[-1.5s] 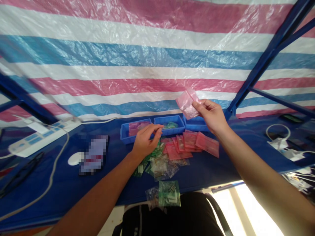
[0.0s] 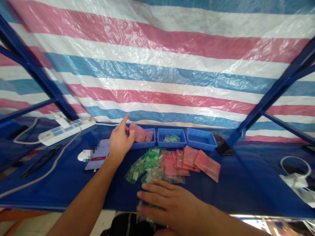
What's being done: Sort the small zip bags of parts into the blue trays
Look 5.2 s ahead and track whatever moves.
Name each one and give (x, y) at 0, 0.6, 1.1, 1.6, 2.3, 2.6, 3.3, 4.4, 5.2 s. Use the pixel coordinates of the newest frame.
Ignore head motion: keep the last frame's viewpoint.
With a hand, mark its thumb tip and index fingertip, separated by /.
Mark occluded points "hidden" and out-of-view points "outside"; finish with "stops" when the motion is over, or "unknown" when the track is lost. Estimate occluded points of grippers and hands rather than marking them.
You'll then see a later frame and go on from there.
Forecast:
green zip bag of parts: (165, 192) (173, 170) (178, 156) (186, 146) (176, 155) stops
clear zip bag of parts: (144, 211) (151, 205) (172, 155) (176, 141) (171, 148) (172, 150) (173, 147) (173, 150) (171, 150)
left hand: (132, 131)/(129, 117) (136, 134)/(136, 126) (151, 143)/(158, 136) (172, 148)/(177, 139) (168, 152)/(170, 139) (171, 158)/(174, 144) (171, 157)/(175, 145) (170, 155)/(174, 148) (165, 152)/(166, 153)
right hand: outside/(140, 209) (160, 206)/(148, 203) (167, 157)/(160, 156) (177, 146)/(174, 147) (174, 151)/(173, 147) (175, 147)/(176, 143) (174, 148)/(175, 149) (175, 147)/(175, 151) (172, 156)/(172, 149)

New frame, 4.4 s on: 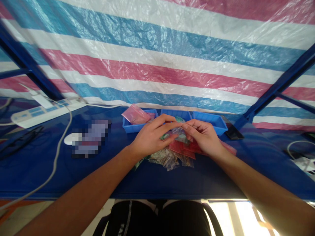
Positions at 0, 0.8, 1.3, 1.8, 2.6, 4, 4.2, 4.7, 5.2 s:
clear zip bag of parts: (179, 130) (177, 130) (178, 129) (179, 131) (176, 133) (187, 122) (192, 121) (195, 124) hidden
left hand: (176, 135)/(183, 125) (171, 132)/(172, 132) (175, 135)/(177, 130) (179, 142)/(183, 127) (176, 138)/(179, 130) (173, 135)/(178, 122) (170, 132)/(176, 126) (158, 161)/(160, 144) (147, 157)/(145, 150)
right hand: (184, 125)/(183, 131) (181, 135)/(180, 127) (180, 130)/(180, 134) (181, 128)/(181, 132) (179, 132)/(179, 137) (189, 123)/(191, 129) (192, 125)/(192, 127) (191, 126)/(195, 131) (191, 125)/(191, 127)

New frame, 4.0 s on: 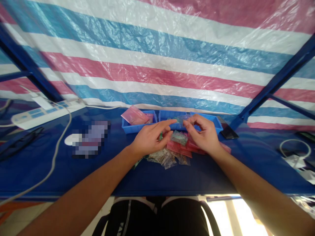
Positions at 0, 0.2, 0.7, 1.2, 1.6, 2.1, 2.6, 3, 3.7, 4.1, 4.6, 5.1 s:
clear zip bag of parts: (184, 122) (188, 121) (191, 124) hidden hidden hidden hidden hidden hidden hidden hidden hidden
clear zip bag of parts: hidden hidden hidden (147, 154) (168, 104) (169, 116) (179, 119) (179, 127) (179, 124) (181, 124) (179, 122) (182, 125)
left hand: (170, 134)/(176, 122) (168, 132)/(174, 126) (156, 159)/(159, 144) (146, 155)/(144, 149) (172, 107)/(170, 98) (170, 119)/(174, 109) (175, 125)/(178, 114) (179, 132)/(184, 116) (177, 127)/(181, 121) (178, 132)/(185, 121) (177, 128)/(181, 117) (177, 130)/(182, 126)
right hand: (186, 123)/(188, 129) (188, 125)/(189, 127) (188, 126)/(192, 131) (188, 125)/(188, 127) (189, 124)/(186, 123) (189, 121)/(189, 118) (186, 125)/(186, 116) (182, 127)/(182, 120) (182, 128)/(180, 124) (185, 125)/(184, 120) (185, 125)/(183, 126) (188, 120)/(187, 128)

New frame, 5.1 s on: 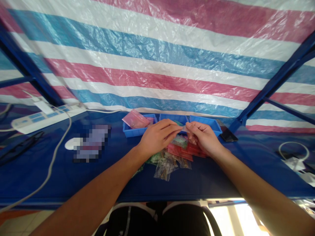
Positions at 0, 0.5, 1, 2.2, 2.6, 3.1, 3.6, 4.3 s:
clear zip bag of parts: (183, 128) (182, 127) (180, 133) (179, 136) (181, 134) (182, 134) (179, 135) (180, 137)
left hand: (178, 133)/(183, 130) (178, 133)/(182, 125) (183, 141)/(185, 128) (182, 141)/(188, 132) (182, 140)/(186, 132) (180, 137)/(183, 134) (178, 136)/(182, 131) (176, 136)/(181, 132)
right hand: (188, 124)/(188, 132) (187, 127)/(185, 131) (185, 127)/(186, 134) (184, 130)/(184, 137) (185, 127)/(189, 137) (185, 127)/(184, 132) (181, 133)/(181, 136) (180, 134)/(181, 139)

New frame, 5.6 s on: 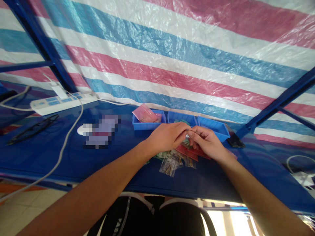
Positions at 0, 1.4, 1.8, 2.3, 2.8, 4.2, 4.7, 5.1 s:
clear zip bag of parts: (187, 138) (186, 139) (185, 141) (185, 143) (185, 143) (187, 130) (194, 125) (205, 121)
left hand: (186, 135)/(190, 131) (187, 133)/(193, 132) (189, 136)/(190, 136) (188, 136)/(188, 136) (188, 137)/(189, 137) (181, 132)/(198, 124) (186, 128)/(192, 125) (190, 136)/(193, 129)
right hand: (189, 133)/(190, 140) (189, 134)/(191, 142) (187, 139)/(188, 145) (186, 139)/(187, 145) (186, 140)/(186, 145) (191, 127)/(190, 133) (197, 123)/(190, 125) (206, 119)/(205, 119)

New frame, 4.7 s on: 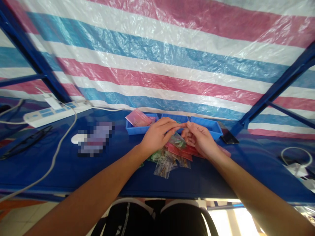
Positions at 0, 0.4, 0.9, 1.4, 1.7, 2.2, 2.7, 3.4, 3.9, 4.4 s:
green zip bag of parts: (178, 141) (178, 141) (179, 143) (178, 132) (180, 132) (182, 128) (183, 129) (185, 128) (181, 125) (179, 125)
clear zip bag of parts: (184, 127) (195, 122) (199, 120) hidden hidden hidden hidden hidden hidden hidden
left hand: (177, 130)/(183, 127) (181, 137)/(185, 131) (182, 150)/(185, 140) (182, 137)/(184, 130) (180, 132)/(182, 125) (178, 131)/(181, 128) (178, 135)/(187, 124) (184, 140)/(184, 120) (181, 134)/(181, 120) (177, 130)/(179, 118)
right hand: (187, 125)/(181, 127) (196, 120)/(195, 120) (203, 117)/(202, 118) (193, 125)/(191, 123) (184, 130)/(184, 130) (190, 125)/(185, 127) (188, 126)/(194, 132) (189, 125)/(188, 122) (189, 126)/(189, 131) (188, 126)/(187, 124)

